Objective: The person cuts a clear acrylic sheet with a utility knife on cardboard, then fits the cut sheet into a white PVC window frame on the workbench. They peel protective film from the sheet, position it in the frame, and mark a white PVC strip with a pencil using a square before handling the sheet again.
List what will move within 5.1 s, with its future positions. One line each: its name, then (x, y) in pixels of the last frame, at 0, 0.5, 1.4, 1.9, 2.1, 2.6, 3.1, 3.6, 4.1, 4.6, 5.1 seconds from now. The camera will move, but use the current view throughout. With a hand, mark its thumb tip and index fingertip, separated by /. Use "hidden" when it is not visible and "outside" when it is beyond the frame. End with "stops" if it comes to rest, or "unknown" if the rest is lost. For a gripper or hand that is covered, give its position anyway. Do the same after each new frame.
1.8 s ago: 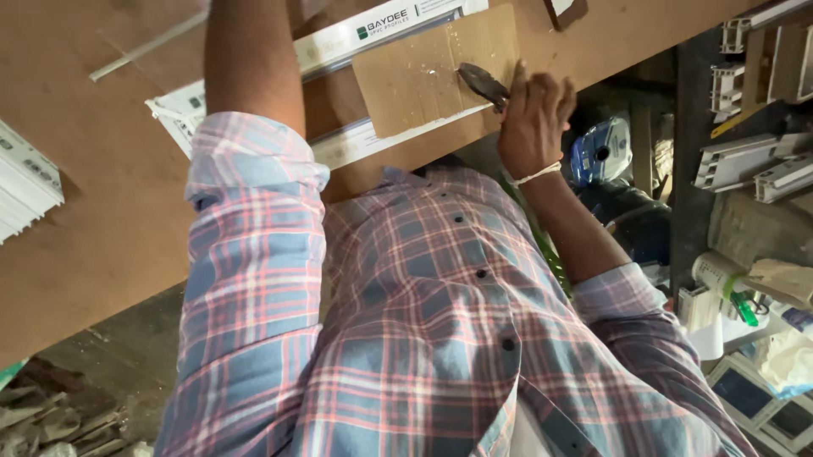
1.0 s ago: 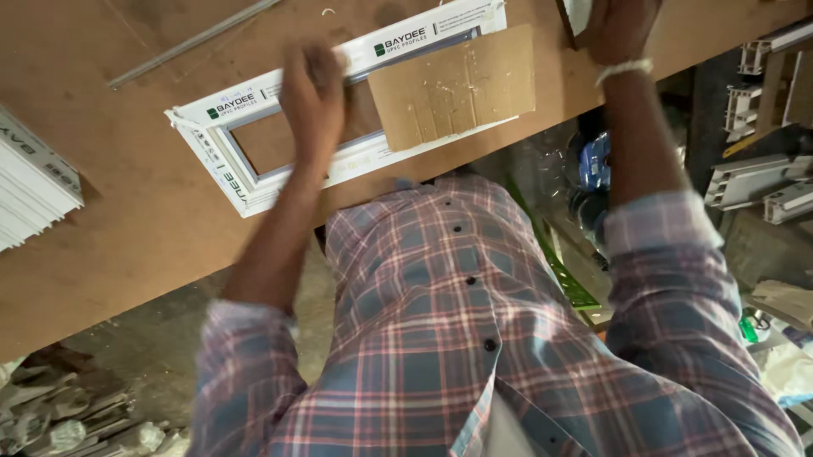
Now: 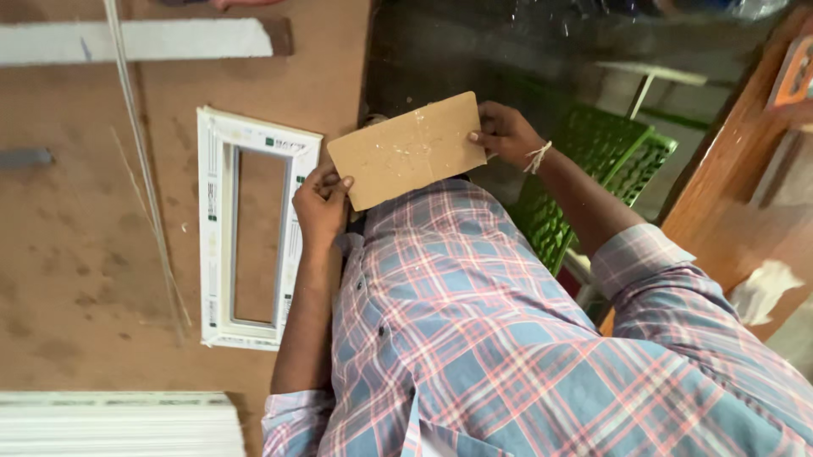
small brown cardboard piece: (408, 150) (285, 197) hidden hidden hidden hidden hidden hidden hidden hidden hidden
white PVC window frame: (258, 231) (258, 231) (258, 231) (258, 231) outside outside outside outside outside outside outside
left hand: (346, 180)/(337, 166) (145, 264)/(151, 256) outside outside outside outside outside outside outside outside outside
right hand: (471, 135)/(467, 121) (332, 207)/(338, 192) unknown

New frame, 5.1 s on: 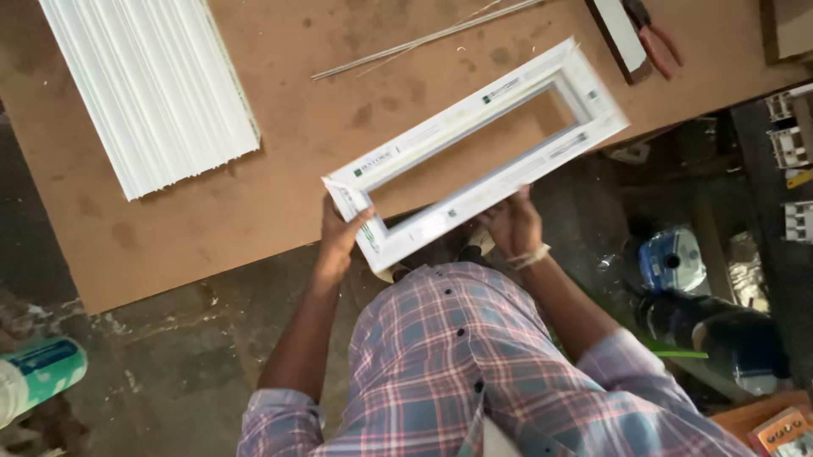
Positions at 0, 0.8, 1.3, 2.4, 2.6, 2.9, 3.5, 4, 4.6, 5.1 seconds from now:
white PVC window frame: (473, 152) (449, 134) (431, 142) (393, 191) (393, 191) (393, 191) (393, 191) (395, 185) (401, 180) (428, 165)
clear rectangular sheet: (426, 32) (442, 35) (423, 33) (391, 204) (399, 197) (400, 195) (400, 191) (395, 189) (401, 181) (428, 164)
left hand: (374, 206)/(349, 184) (378, 61)/(373, 83) (367, 65)/(369, 68) (335, 228)/(342, 230) (343, 225)/(352, 224) (342, 228)/(349, 226) (343, 227)/(337, 239) (343, 234)/(312, 217) (346, 228)/(318, 208) (370, 212)/(343, 192)
right hand: (523, 181)/(485, 174) (484, 121)/(479, 123) (488, 88)/(485, 94) (438, 197)/(440, 194) (442, 189)/(444, 186) (437, 191)/(438, 188) (436, 184)/(436, 197) (475, 175)/(490, 155) (478, 172)/(492, 149) (504, 160)/(518, 140)

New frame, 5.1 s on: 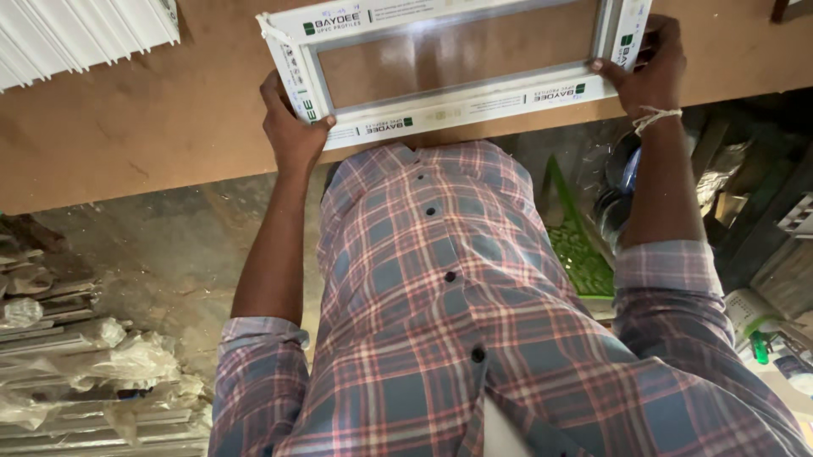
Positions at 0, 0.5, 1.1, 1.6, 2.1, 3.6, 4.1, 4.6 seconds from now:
white PVC window frame: (457, 57) (480, 43) (502, 31) (505, 43) (470, 67) (397, 141) stops
clear rectangular sheet: (457, 57) (480, 46) (491, 20) outside outside (418, 49) (409, 118) (405, 106)
left hand: (334, 116)/(281, 72) (333, 89)/(290, 50) (312, 23)/(304, 16) (323, 37)/(314, 26) (324, 97)/(279, 62) (207, 92)/(162, 90) (242, 141)/(231, 139) (263, 133)/(238, 105)
right hand: (593, 62)/(640, 27) (643, 35)/(657, 32) outside outside (633, 60)/(656, 44) (631, 1)/outside (578, 94)/(569, 78) (541, 101)/(545, 85)

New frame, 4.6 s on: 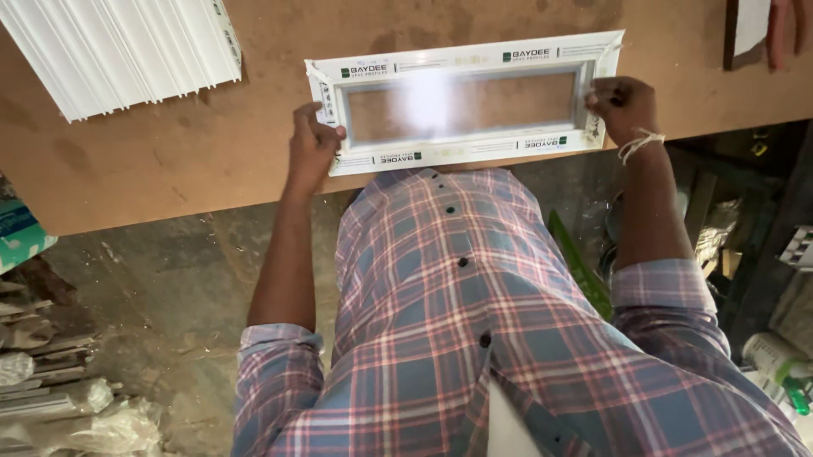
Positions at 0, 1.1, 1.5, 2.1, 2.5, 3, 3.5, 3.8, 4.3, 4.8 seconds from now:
white PVC window frame: (464, 104) (464, 104) (464, 104) (464, 104) (512, 59) outside outside outside outside outside
clear rectangular sheet: (464, 104) (494, 89) (487, 57) (514, 41) (485, 32) (359, 19) (350, 47) (304, 68) (348, 3) (387, 9)
left hand: (340, 124)/(320, 102) (367, 135)/(357, 139) (369, 124)/(355, 130) (455, 61)/(437, 41) (443, 36)/(429, 16) (285, 28)/(288, 16) (309, 76)/(310, 64) (274, 98)/(270, 88) (323, 38)/(319, 29) (383, 3)/outside
right hand: (588, 94)/(591, 80) (614, 30)/(615, 33) outside (534, 116)/(540, 89) (511, 127)/(515, 93) (550, 50)/(558, 8) (443, 36)/outside outside outside (512, 77)/(522, 46)

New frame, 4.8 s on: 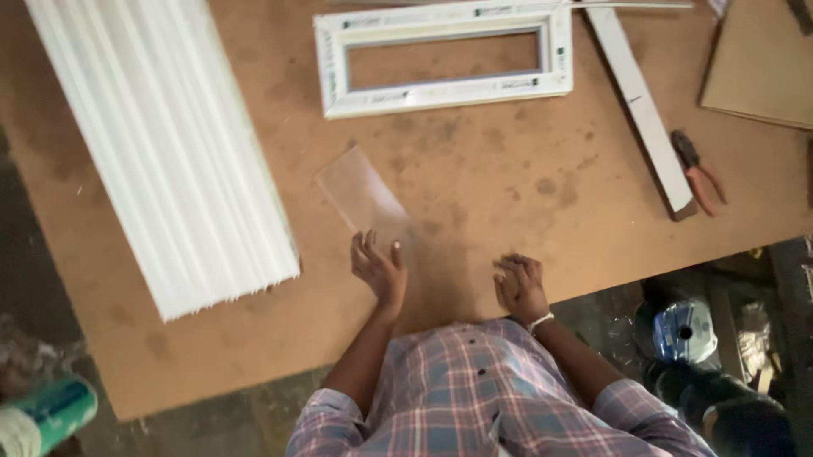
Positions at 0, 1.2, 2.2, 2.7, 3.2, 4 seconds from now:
clear rectangular sheet: (400, 241) (365, 251) stops
short white PVC strip: hidden (545, 7) (367, 230) (349, 241) (355, 228) (369, 240)
left hand: (397, 236)/(366, 222) (370, 220)/(355, 207) (384, 236)/(349, 218) (383, 259)/(352, 247) (379, 246)/(349, 231) (393, 247)/(360, 221)
right hand: (493, 271)/(494, 253) outside (465, 169)/(469, 143) unknown

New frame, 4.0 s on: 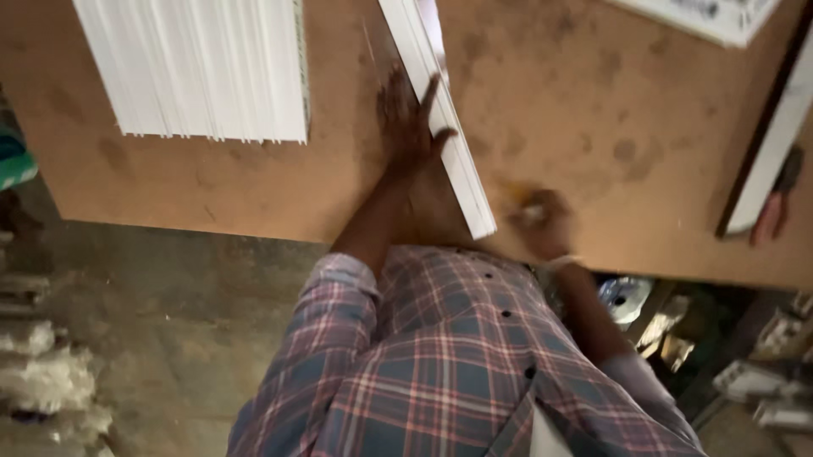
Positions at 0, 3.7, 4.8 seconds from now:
short white PVC strip: (436, 108) (376, 172) (363, 174)
yellow-handled cutter: (527, 203) (421, 255) (409, 261)
left hand: (463, 130)/(435, 75) (378, 165)/(347, 129) (365, 169)/(329, 125)
right hand: (510, 213)/(536, 185) (430, 252)/(412, 232) (416, 258)/(400, 238)

